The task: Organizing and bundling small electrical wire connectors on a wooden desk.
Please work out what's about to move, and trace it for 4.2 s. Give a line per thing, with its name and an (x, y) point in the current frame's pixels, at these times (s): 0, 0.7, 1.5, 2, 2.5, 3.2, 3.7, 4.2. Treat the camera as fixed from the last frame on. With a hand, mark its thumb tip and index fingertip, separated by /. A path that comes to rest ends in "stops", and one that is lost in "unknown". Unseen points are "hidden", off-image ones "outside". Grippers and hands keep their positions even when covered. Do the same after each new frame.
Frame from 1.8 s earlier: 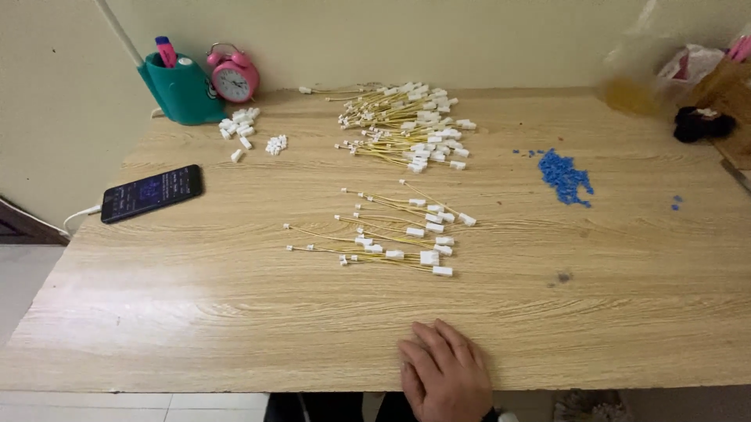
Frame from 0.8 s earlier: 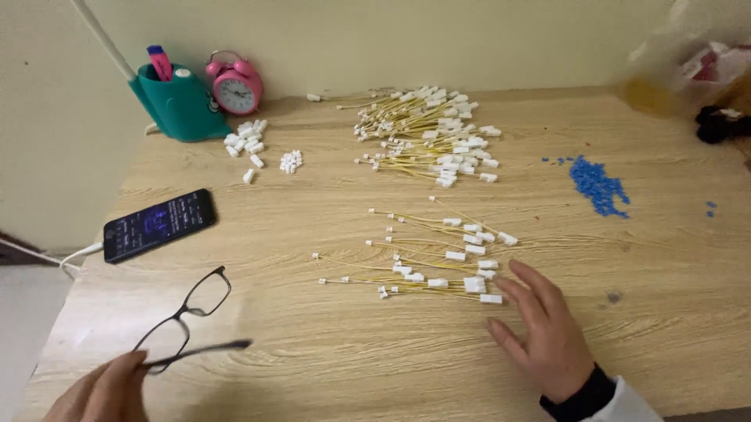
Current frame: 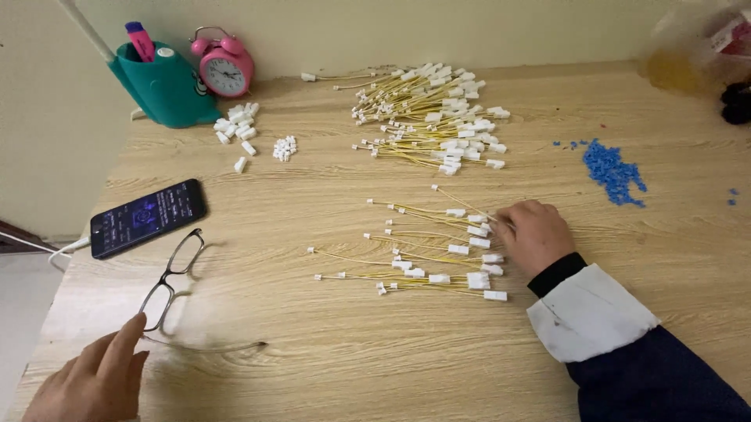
small bunch of yellow wires with white connectors: (432, 251) (435, 248) (439, 247) (421, 253) (424, 253) (490, 241) (511, 223) (464, 236)
left hand: (149, 361)/(143, 313) (349, 254)/(341, 249) (410, 265)/(402, 254) (409, 340)/(396, 311) (400, 333)/(386, 298) (483, 301)/(443, 220) (503, 288)/(465, 203) (446, 260)/(458, 231)
right hand: (494, 221)/(499, 212) (511, 231)/(513, 225) (455, 223)/(460, 200) (392, 293)/(398, 223) (417, 262)/(419, 254) (468, 245)/(486, 196) (493, 223)/(483, 244) (445, 246)/(440, 224)

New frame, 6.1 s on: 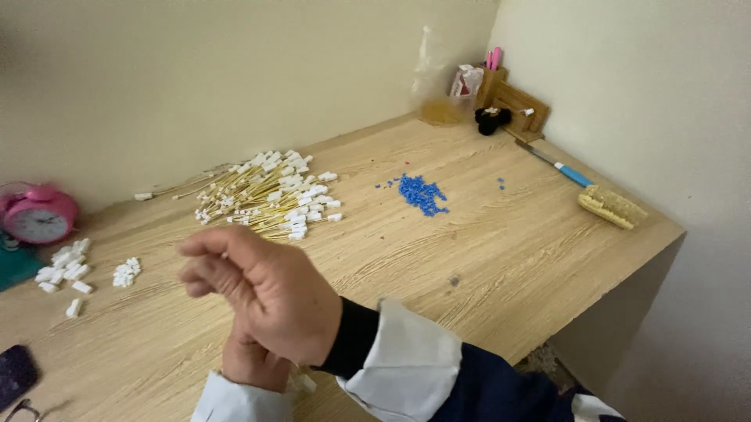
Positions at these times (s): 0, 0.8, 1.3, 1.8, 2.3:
small bunch of yellow wires with white connectors: (287, 375) (290, 327) (257, 335) (265, 350) (269, 330)
left hand: (275, 410)/(264, 405) (309, 321)/(312, 315) (278, 315)/(288, 298) (235, 331)/(244, 333) (250, 328)/(245, 335)
right hand: (199, 273)/(182, 254) (256, 223)/(236, 221) (247, 295)/(233, 273) (392, 244)/(395, 241) (389, 235)/(394, 244)

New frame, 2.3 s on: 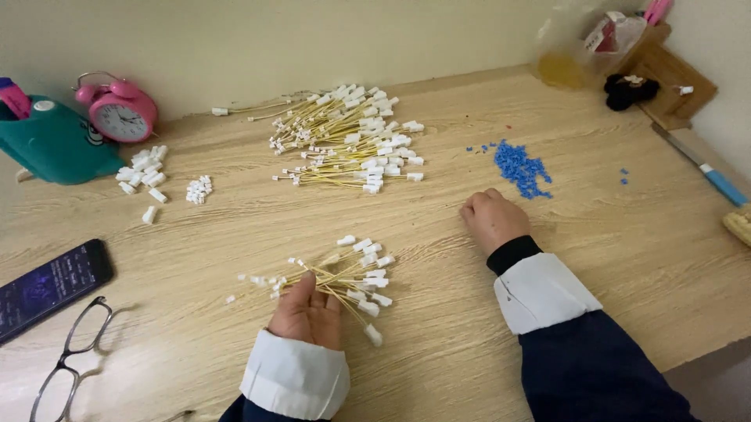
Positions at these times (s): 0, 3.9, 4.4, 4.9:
left hand: (311, 275)/(304, 281) (335, 371)/(347, 384) (352, 383)/(353, 392) (359, 380)/(363, 383)
right hand: (468, 207)/(471, 219) (353, 387)/(346, 379) (371, 388)/(374, 387) (372, 384)/(363, 375)

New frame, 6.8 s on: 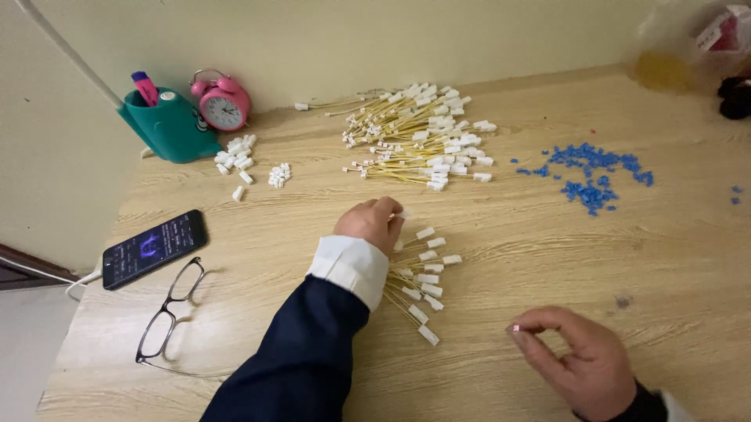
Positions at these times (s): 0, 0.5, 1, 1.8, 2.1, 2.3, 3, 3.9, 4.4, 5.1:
single yellow wire with white connector: (394, 219) (402, 255) (382, 255) (434, 269) (443, 265) (445, 266) (452, 295) (429, 320) (425, 322) (425, 329)
left hand: (400, 221)/(396, 215) (425, 254)/(414, 232) (377, 226)/(363, 215) (399, 286)/(414, 286) (419, 321)/(418, 308) (419, 320)/(419, 309) (405, 317)/(404, 304) (423, 330)/(429, 319) (418, 323)/(427, 319) (416, 322)/(422, 322)
right hand: (516, 335)/(515, 328) (465, 284)/(461, 275) (426, 305)/(422, 300) (435, 276)/(428, 281) (438, 280)/(434, 280) (439, 284)/(438, 286) (452, 307)/(443, 308) (429, 315)/(424, 311) (425, 321)/(418, 316) (428, 326)/(419, 315)

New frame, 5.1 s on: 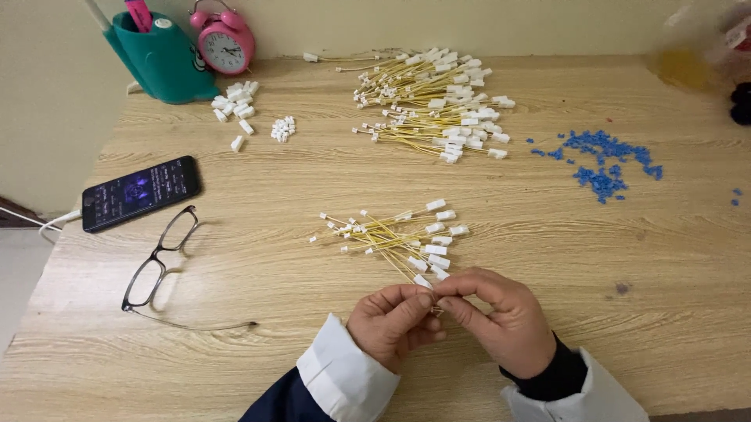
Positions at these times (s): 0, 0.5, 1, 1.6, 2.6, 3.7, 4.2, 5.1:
small bunch of yellow wires with white connectors: (393, 239) (393, 239) (393, 239) (393, 239) (393, 239) (393, 239) (393, 239) (420, 235)
thick bunch of yellow wires with white connectors: (433, 135) (433, 135) (433, 135) (433, 135) (433, 135) (435, 129) (437, 132) (524, 31)
single yellow wire with white connector: (437, 305) (437, 301) (434, 296) (434, 303) (439, 320) hidden hidden hidden
left hand: (426, 297)/(431, 298) (429, 302)/(434, 299) (418, 294)/(418, 277) (419, 297)/(414, 277) (426, 319)/(420, 295) (373, 256)/(368, 244) unknown
right hand: (444, 302)/(436, 290) (444, 305)/(435, 298) (444, 303)/(438, 295) (439, 308)/(433, 301) (441, 325)/(435, 325) (415, 152)/(425, 115) (419, 147)/(430, 143) (526, 2)/(520, 6)

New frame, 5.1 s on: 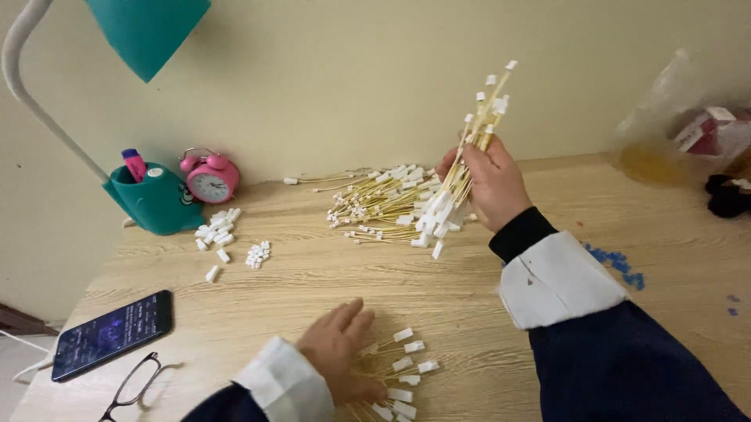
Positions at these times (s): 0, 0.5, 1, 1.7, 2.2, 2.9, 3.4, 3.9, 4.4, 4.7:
thick bunch of yellow wires with white connectors: (466, 170) (456, 206) (355, 229) (360, 240) (341, 252) (339, 240) (337, 243) (337, 249) (331, 254) (329, 249)
left hand: (384, 393)/(367, 309) (391, 324)/(373, 257) (396, 273)/(373, 211) (395, 258)/(367, 215) (386, 253)/(379, 243) (363, 222)/(364, 233) (352, 219)/(357, 223) (357, 228)/(368, 234) (348, 230)/(360, 230) (365, 241)/(372, 235)
right hand: (462, 147)/(458, 150) (461, 173)/(446, 164) (352, 227)/(343, 223) (342, 275)/(376, 190) (324, 225)/(315, 209) (365, 239)/(360, 217) (387, 290)/(382, 267) (364, 252)/(376, 211) (360, 270)/(358, 244) (347, 234)/(345, 225)

